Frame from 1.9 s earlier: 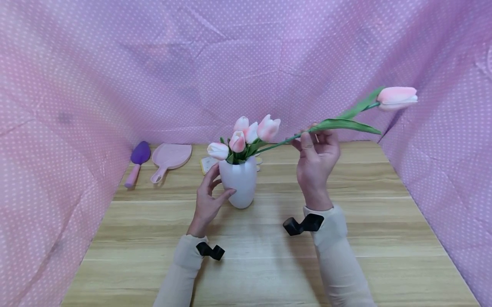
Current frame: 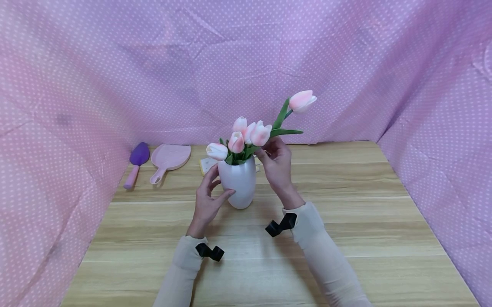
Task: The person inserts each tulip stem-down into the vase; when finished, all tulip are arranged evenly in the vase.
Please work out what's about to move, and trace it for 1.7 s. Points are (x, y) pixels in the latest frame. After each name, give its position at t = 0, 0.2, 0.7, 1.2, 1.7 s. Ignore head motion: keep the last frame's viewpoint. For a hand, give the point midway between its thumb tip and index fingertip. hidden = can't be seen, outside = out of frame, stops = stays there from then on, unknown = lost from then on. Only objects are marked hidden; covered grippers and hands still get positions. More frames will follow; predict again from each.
right hand: (255, 144) (255, 144) (261, 140) (274, 127) (266, 132)

